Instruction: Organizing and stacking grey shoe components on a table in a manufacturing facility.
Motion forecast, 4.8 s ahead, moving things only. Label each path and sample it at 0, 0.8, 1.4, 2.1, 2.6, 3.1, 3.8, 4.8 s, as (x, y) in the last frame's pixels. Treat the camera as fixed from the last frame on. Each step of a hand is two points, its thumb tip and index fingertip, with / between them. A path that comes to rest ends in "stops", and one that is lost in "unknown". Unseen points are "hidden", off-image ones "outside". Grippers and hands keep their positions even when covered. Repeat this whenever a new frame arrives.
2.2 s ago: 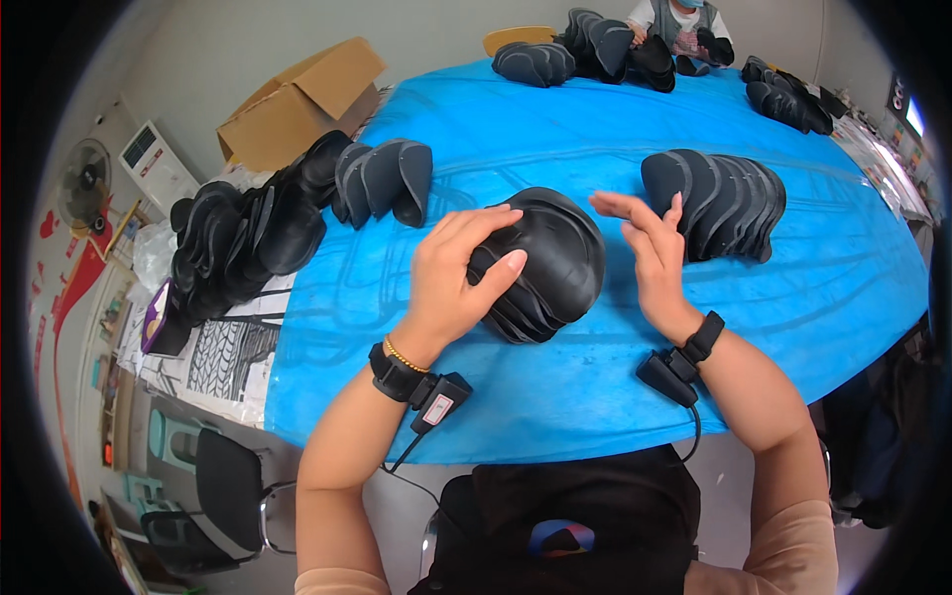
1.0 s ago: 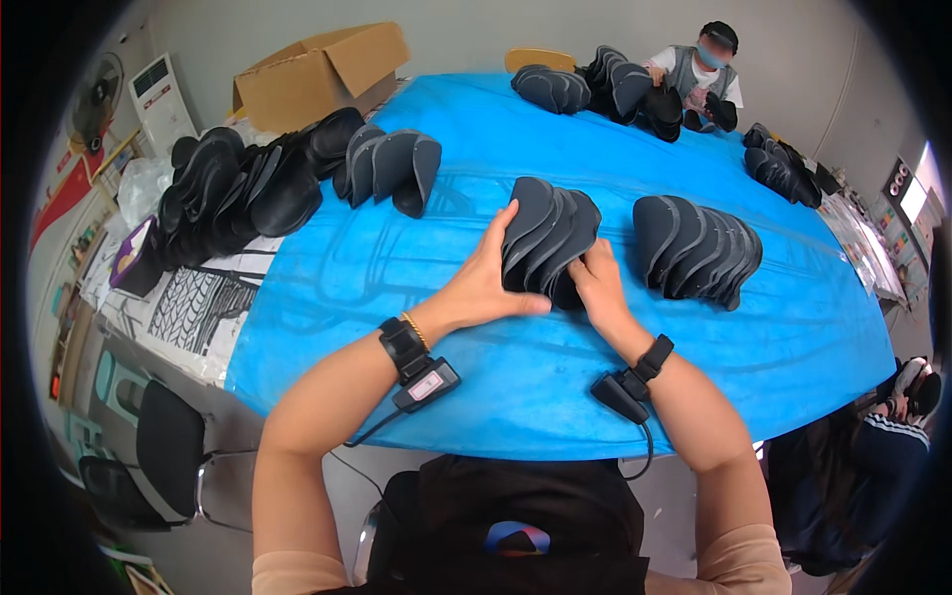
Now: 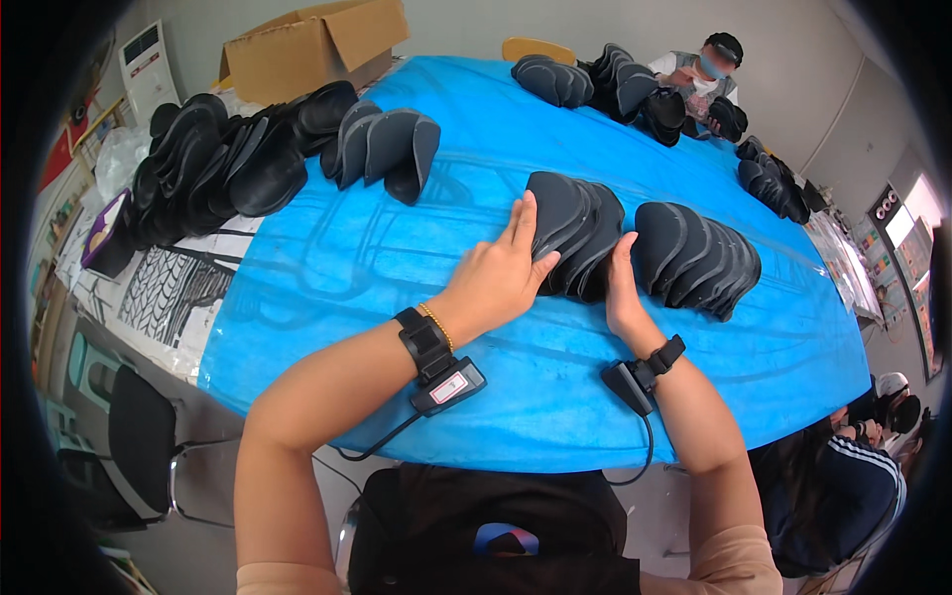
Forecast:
left hand: (556, 263)/(531, 195) (532, 255)/(516, 199) (538, 264)/(537, 199) (539, 271)/(526, 196) stops
right hand: (642, 231)/(593, 220) (576, 284)/(602, 295) (566, 265)/(592, 283) (592, 275)/(618, 287) (582, 292)/(604, 305) (608, 277)/(620, 314) (608, 264)/(640, 299) (615, 274)/(610, 282)

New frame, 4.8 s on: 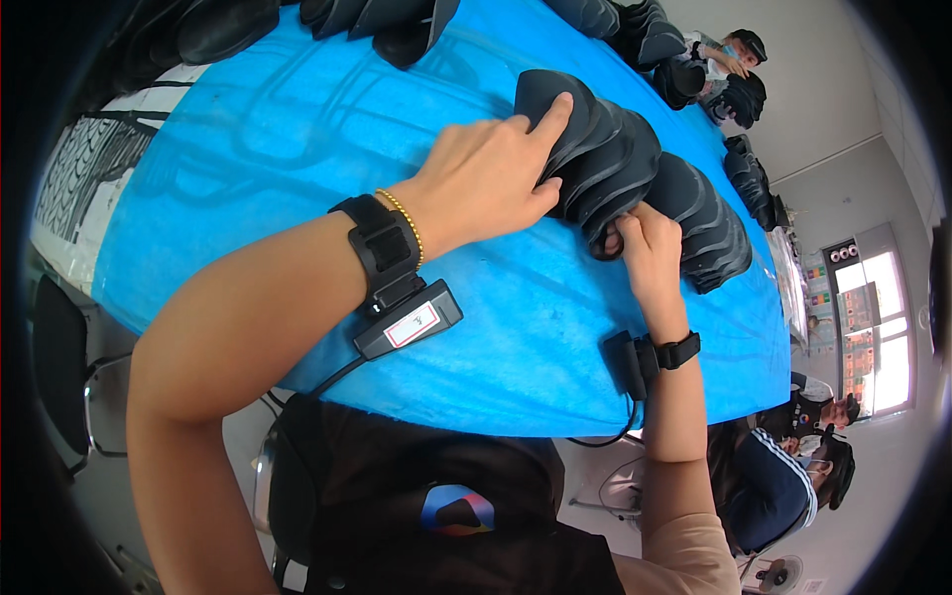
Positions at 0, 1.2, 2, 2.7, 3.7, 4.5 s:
stack of grey shoe components: (595, 156) (580, 161) stops
small stack of grey shoe components: (387, 19) outside outside (426, 23) (368, 17) (389, 19)
left hand: (543, 183)/(560, 97) (435, 69)/outside outside outside/(384, 0) (337, 59)/outside (333, 28)/outside
right hand: (621, 213)/(607, 220) (603, 192)/(610, 154) (589, 185)/(603, 147) (594, 191)/(607, 152) (589, 197)/(611, 155) (568, 211)/(600, 167)

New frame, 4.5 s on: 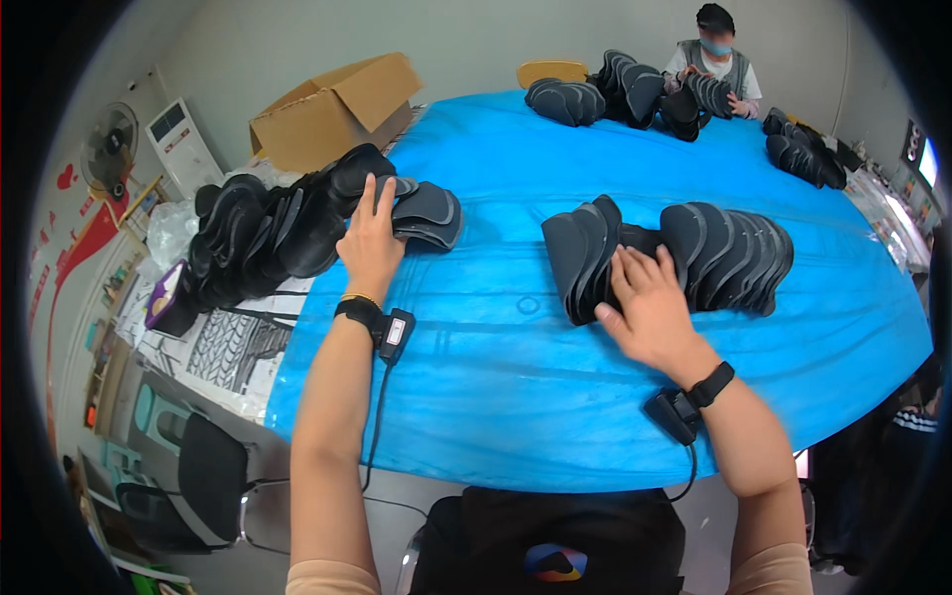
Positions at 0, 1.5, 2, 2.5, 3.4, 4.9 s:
stack of grey shoe components: (592, 257) (564, 238) (575, 239) (570, 237) stops
left hand: (390, 231)/(390, 179) (523, 283)/(499, 213) (527, 285)/(504, 221) (551, 292)/(506, 221) (602, 309)/(565, 308) (608, 304)/(582, 318)
right hand: (603, 305)/(618, 255) (568, 328)/(598, 260) (614, 280)/(619, 245) (581, 293)/(616, 244) (612, 265)/(609, 268) (626, 258)/(621, 286)

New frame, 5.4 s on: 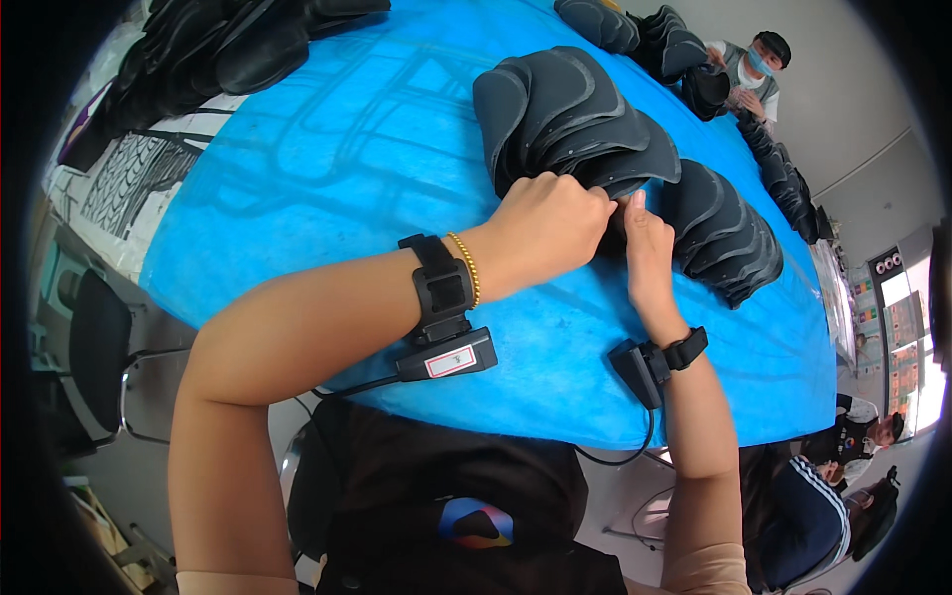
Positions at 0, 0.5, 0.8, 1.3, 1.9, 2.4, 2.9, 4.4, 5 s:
left hand: (609, 210)/(572, 218) (583, 248)/(530, 236) (564, 203)/(546, 202) (564, 173)/(546, 174) (579, 203)/(562, 202) (591, 195)/(557, 202) (584, 210)/(549, 226) (625, 222)/(608, 157) (589, 230)/(592, 197)
right hand: (639, 188)/(608, 212) (638, 193)/(606, 209) (629, 190)/(609, 224) (560, 210)/(602, 173) (623, 215)/(618, 222) (615, 225)/(613, 226) (637, 218)/(628, 230) (582, 238)/(601, 240) (631, 210)/(614, 224)

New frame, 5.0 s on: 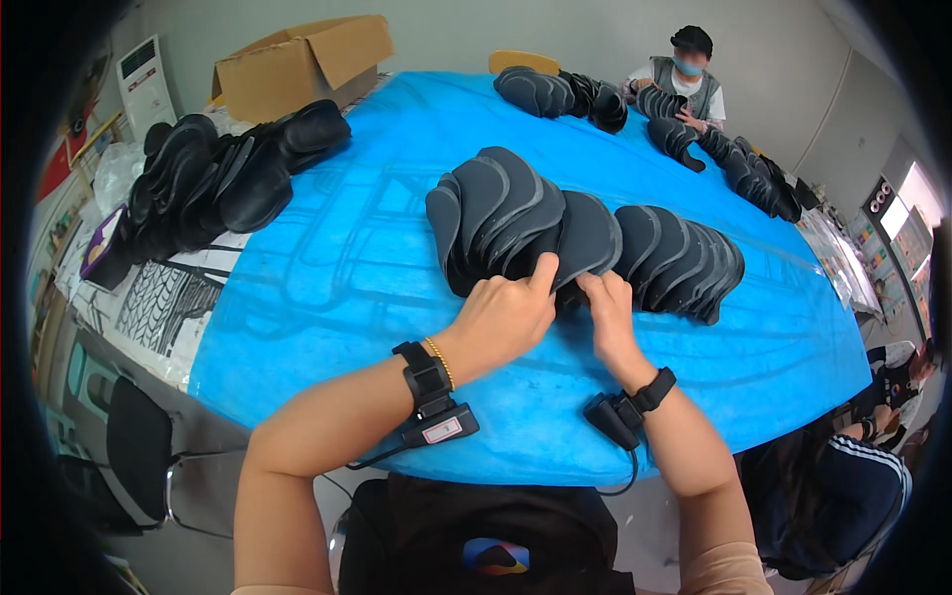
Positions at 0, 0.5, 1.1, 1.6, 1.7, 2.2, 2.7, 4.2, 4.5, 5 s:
left hand: (547, 299)/(541, 271) (515, 243)/(483, 236) (515, 230)/(499, 238) (511, 250)/(480, 264) (502, 254)/(476, 270) (504, 252)/(486, 259) (512, 236)/(491, 242) (510, 260)/(489, 272) (513, 266)/(493, 277) (520, 296)/(506, 304)
right hand: (583, 271)/(574, 286) (562, 274)/(565, 284) (552, 273)/(559, 274) (545, 281)/(555, 268) (549, 278)/(556, 267) (552, 276)/(562, 271) (549, 276)/(560, 273) (535, 289)/(550, 269) (543, 285)/(555, 272) (594, 260)/(577, 278)

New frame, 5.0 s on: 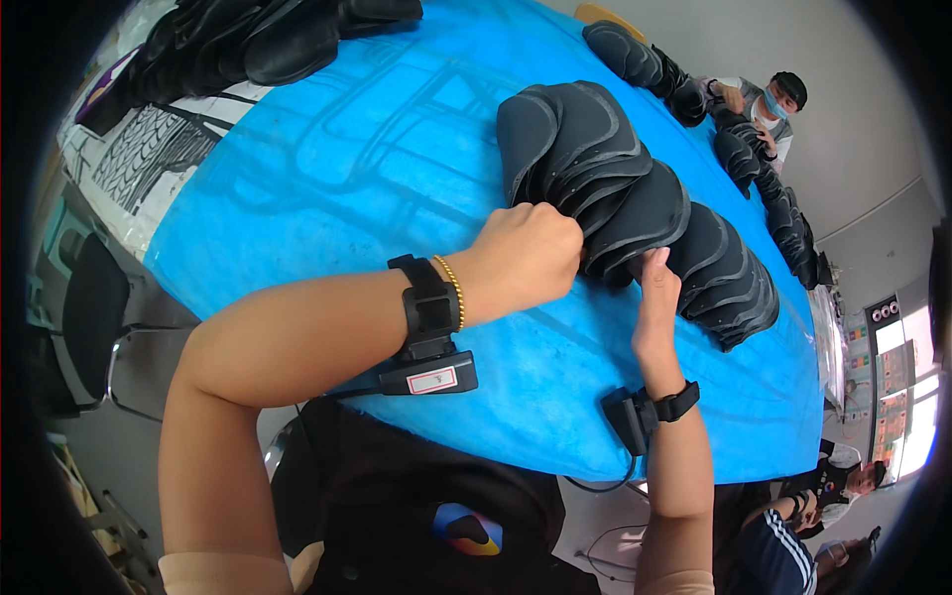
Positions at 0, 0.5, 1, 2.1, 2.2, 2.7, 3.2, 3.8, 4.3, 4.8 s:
stack of grey shoe components: (591, 176) (598, 169) (589, 167) (613, 182) (606, 178) (602, 182) (614, 180) (605, 179) (597, 171) (597, 169)
single grey shoe component: hidden hidden hidden hidden hidden (530, 160) (539, 201) (532, 191) (484, 103) (511, 104)
left hand: (565, 249)/(545, 252) (607, 250)/(578, 246) (617, 272)/(587, 276) (606, 179)/(549, 197) (584, 134)/(534, 159) (551, 111)/(528, 101) (555, 172)/(547, 126) (514, 201)/(522, 123) (442, 103)/(463, 45) (508, 125)/(504, 88)
right hand: (656, 242)/(620, 251) (673, 247)/(628, 267) (650, 243)/(617, 283) (670, 252)/(614, 254) (671, 254)/(623, 275) (674, 260)/(647, 235) (625, 229)/(623, 225) (600, 238)/(623, 212) (581, 226)/(632, 195) (597, 226)/(627, 197)

